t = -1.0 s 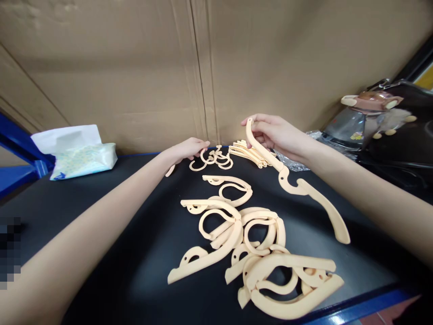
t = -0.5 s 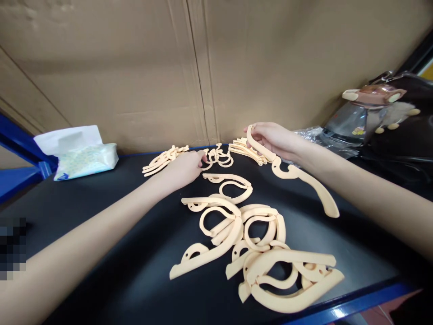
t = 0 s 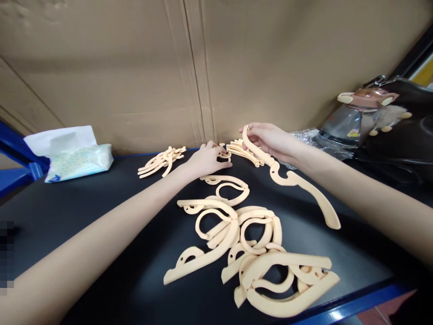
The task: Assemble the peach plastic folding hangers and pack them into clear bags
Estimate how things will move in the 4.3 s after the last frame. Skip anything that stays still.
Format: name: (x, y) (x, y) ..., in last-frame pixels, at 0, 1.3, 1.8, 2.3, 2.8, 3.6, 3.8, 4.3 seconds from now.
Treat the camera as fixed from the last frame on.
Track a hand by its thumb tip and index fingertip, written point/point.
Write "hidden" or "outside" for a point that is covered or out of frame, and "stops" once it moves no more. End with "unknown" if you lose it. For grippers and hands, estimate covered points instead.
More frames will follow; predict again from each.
peach hanger body section: (288, 179) (214, 160) (225, 171) (239, 152) (248, 153) hidden hidden hidden
peach hanger arm piece: (254, 149) (188, 186) (208, 189) (218, 178) (162, 157) hidden hidden hidden
peach folding hanger with hook: (228, 188) (228, 188) (228, 188) (228, 188) (228, 188) (226, 181) (236, 164) (252, 179)
left hand: (232, 165)/(226, 153) (203, 167)/(207, 171) (217, 177)/(221, 185) (217, 173)/(219, 186) (169, 150)/(164, 152) (218, 156)/(219, 163) (219, 147)/(221, 151) (226, 141)/(220, 151)
right hand: (246, 132)/(240, 132) (225, 157)/(224, 154) (235, 174)/(231, 178) (238, 151)/(237, 157) (234, 138)/(236, 140) (223, 157)/(225, 158) (233, 148)/(233, 147) (230, 142)/(227, 145)

